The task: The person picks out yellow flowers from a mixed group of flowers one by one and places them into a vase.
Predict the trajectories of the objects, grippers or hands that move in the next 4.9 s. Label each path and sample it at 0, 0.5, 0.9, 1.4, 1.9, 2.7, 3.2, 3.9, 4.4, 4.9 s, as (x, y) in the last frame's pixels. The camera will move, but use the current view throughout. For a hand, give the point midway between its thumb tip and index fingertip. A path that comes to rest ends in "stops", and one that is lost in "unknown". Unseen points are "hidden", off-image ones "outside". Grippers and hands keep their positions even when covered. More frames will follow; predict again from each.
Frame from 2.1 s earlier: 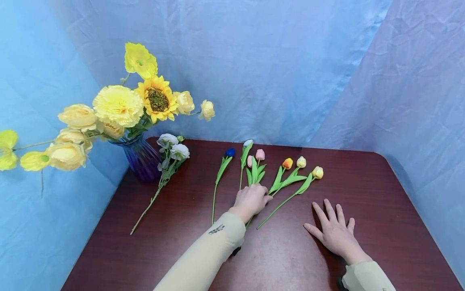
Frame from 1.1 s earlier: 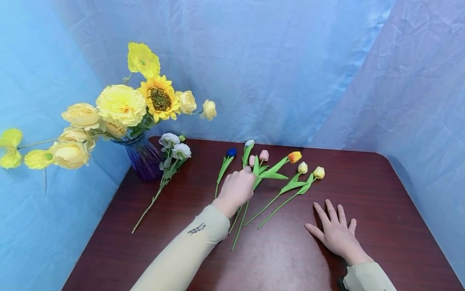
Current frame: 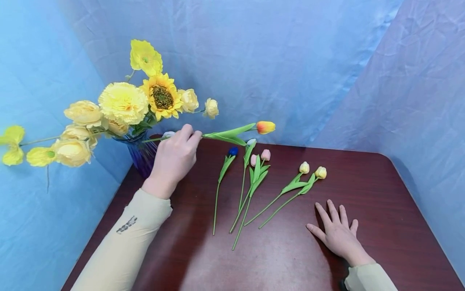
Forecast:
orange-yellow tulip: (229, 134) (205, 125) (177, 114) (137, 103) (135, 127) (128, 139) stops
cream tulip: (293, 184) (293, 184) (293, 184) (293, 184) (293, 184) (293, 184) (293, 184) (293, 184) (293, 185) (300, 177)
left hand: (196, 135) (177, 127) (154, 123) (133, 128) (130, 136) (162, 156) (222, 164) (274, 186) (277, 196) (276, 187)

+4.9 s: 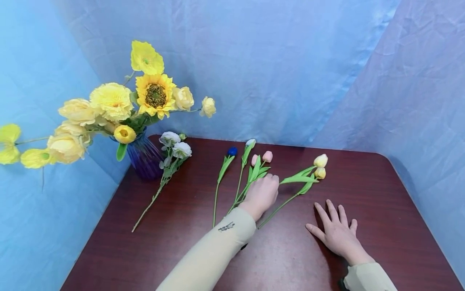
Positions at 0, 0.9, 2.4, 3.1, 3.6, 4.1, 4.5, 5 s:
cream tulip: (299, 175) (278, 160) (198, 109) (147, 81) (133, 97) (125, 112) (121, 115) (121, 115)
pale yellow tulip: (306, 188) (306, 188) (306, 188) (306, 188) (306, 188) (314, 188) (299, 185) (281, 186)
left hand: (275, 186) (252, 161) (169, 120) (142, 112) (138, 123) (138, 132) (136, 133) (144, 145)
right hand: (312, 213) (312, 213) (312, 214) (292, 205) (287, 203) (303, 206) (292, 207) (268, 206)

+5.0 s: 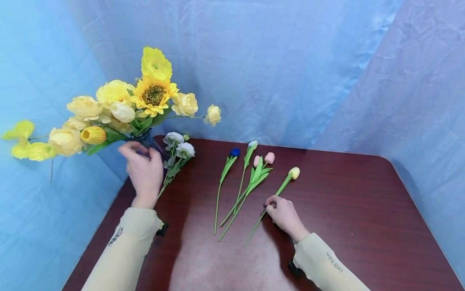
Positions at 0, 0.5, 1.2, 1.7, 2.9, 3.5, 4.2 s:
pale yellow tulip: (282, 188) (279, 187) (279, 187) (275, 185) (255, 150) (217, 133) hidden
left hand: (148, 145) (218, 166) (264, 195) (265, 198) (223, 155) (189, 134) unknown
right hand: (269, 207) (273, 207) (291, 211) (291, 212) unknown

